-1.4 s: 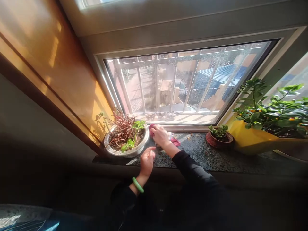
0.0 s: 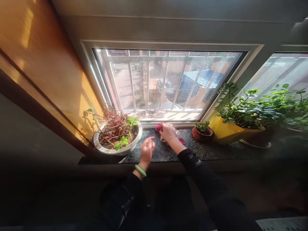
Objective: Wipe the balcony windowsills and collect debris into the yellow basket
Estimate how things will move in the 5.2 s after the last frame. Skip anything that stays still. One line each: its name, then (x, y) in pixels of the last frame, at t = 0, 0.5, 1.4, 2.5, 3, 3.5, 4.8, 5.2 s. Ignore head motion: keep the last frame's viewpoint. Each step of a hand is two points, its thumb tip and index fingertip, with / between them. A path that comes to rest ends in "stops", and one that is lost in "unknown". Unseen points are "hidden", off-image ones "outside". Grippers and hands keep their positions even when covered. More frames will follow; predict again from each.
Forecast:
red and grey cleaning cloth: (165, 132) (168, 131) (208, 126) (217, 148) (216, 149) (216, 149) (167, 132) (177, 132)
small terracotta pot with succulent: (202, 133) (202, 133) hidden (208, 132) (208, 130) (168, 140) (162, 143) (158, 143)
left hand: (152, 139)/(155, 139) (153, 138)/(155, 138) (182, 144)/(184, 145) (200, 131)/(200, 136) (197, 130)/(198, 133) (158, 142)/(156, 145) (152, 146)/(148, 152) (149, 146)/(147, 150)
right hand: (160, 130)/(160, 127) (165, 126)/(163, 124) (221, 125)/(224, 115) (228, 150)/(234, 148) (228, 149)/(232, 147) (227, 150)/(231, 147) (157, 134)/(154, 131) (171, 131)/(167, 127)

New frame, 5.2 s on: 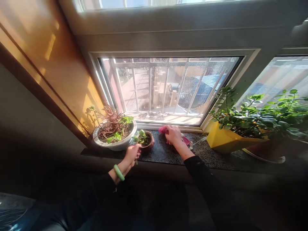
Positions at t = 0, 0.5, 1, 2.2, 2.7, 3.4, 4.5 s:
red and grey cleaning cloth: (171, 134) (176, 136) (180, 139) (180, 139) (172, 135) (177, 135) (188, 123)
small terracotta pot with succulent: (145, 141) (144, 139) (144, 140) (142, 134) stops
handful of dry leaves and twigs: (137, 160) (135, 158) (136, 159) (164, 155) (150, 161) hidden hidden
left hand: (142, 144)/(139, 147) (142, 141)/(138, 146) (141, 139)/(137, 148) (162, 142)/(164, 146) (152, 142)/(150, 149) (152, 132)/(151, 141) (154, 135)/(152, 140)
right hand: (166, 133)/(163, 129) (172, 137)/(170, 134) (158, 131)/(157, 132) (163, 146)/(161, 148) (175, 138)/(173, 131) (175, 135)/(173, 130) (192, 112)/(190, 110)

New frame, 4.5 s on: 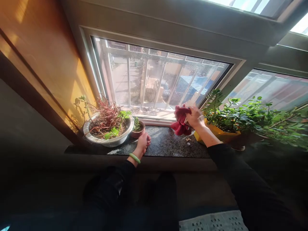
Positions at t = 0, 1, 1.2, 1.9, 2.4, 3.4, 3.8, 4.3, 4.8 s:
red and grey cleaning cloth: (181, 120) (157, 142) (157, 140) (162, 130) (159, 134) stops
handful of dry leaves and twigs: hidden hidden hidden hidden hidden (178, 144) (186, 152) (177, 141) (175, 143)
left hand: (150, 131)/(148, 136) (145, 133)/(145, 141) (145, 133)/(144, 140) (146, 132)/(144, 139) (147, 132)/(146, 140) (176, 135)/(176, 138) (183, 141)/(185, 144) (175, 134)/(175, 135) (173, 134)/(174, 136)
right hand: (187, 110)/(185, 108) (159, 136)/(161, 127) (154, 148)/(155, 133) (163, 135)/(160, 126) (165, 136)/(167, 125) (193, 151)/(193, 145) (191, 149)/(190, 147) (185, 137)/(189, 130) (184, 130)/(183, 127)

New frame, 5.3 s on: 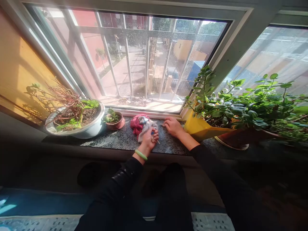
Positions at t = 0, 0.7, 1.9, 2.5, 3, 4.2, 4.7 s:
handful of dry leaves and twigs: (155, 135) (155, 137) (160, 135) (163, 132) (160, 132) (162, 133) (166, 134)
left hand: (154, 127)/(153, 130) (155, 126)/(153, 130) (157, 128)/(158, 127) (163, 124)/(163, 123) (158, 126)/(159, 125) (160, 127)/(161, 126) (164, 127)/(167, 123)
right hand: (166, 123)/(163, 124) (175, 123)/(171, 119) (168, 128)/(165, 130) (166, 127)/(162, 125) (177, 134)/(171, 124) (172, 130)/(170, 132) (169, 125)/(165, 127)

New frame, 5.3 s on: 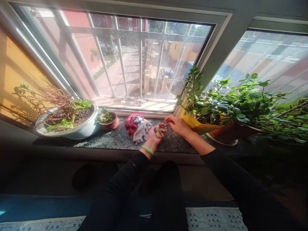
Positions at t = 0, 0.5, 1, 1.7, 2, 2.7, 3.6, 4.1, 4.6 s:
handful of dry leaves and twigs: (160, 131) (156, 131) (158, 132) (155, 132) (154, 132) (155, 133) (152, 133) stops
left hand: (158, 126)/(159, 123) (154, 127)/(155, 123) (156, 127)/(158, 124) (153, 127)/(154, 124) (152, 127)/(153, 124) (153, 128)/(155, 125) (152, 127)/(153, 124) (152, 128)/(152, 125) (152, 127)/(149, 126)
right hand: (169, 123)/(164, 122) (171, 136)/(169, 135) (165, 126)/(163, 126) (170, 129)/(163, 126) (165, 127)/(163, 128) (161, 122)/(159, 122) (157, 127)/(153, 126) (157, 127)/(154, 127) (156, 129)/(152, 128)

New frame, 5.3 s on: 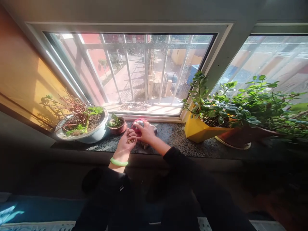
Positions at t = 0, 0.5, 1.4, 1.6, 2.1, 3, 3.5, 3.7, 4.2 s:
red and grey cleaning cloth: (143, 129) (160, 126) (167, 127) (147, 129) (169, 132) (159, 136) (168, 126) (164, 127) (165, 123)
handful of dry leaves and twigs: (131, 139) (138, 144) (144, 143) (142, 143) stops
left hand: (129, 128)/(127, 131) (136, 134)/(135, 137) (143, 133)/(140, 137) (141, 134)/(138, 137) stops
right hand: (133, 138)/(134, 124) (162, 130)/(160, 123) (168, 127)/(168, 121) (146, 131)/(147, 123) (171, 134)/(168, 127) (153, 143)/(150, 134) (169, 130)/(168, 124) (158, 126)/(158, 120) (164, 125)/(164, 121)

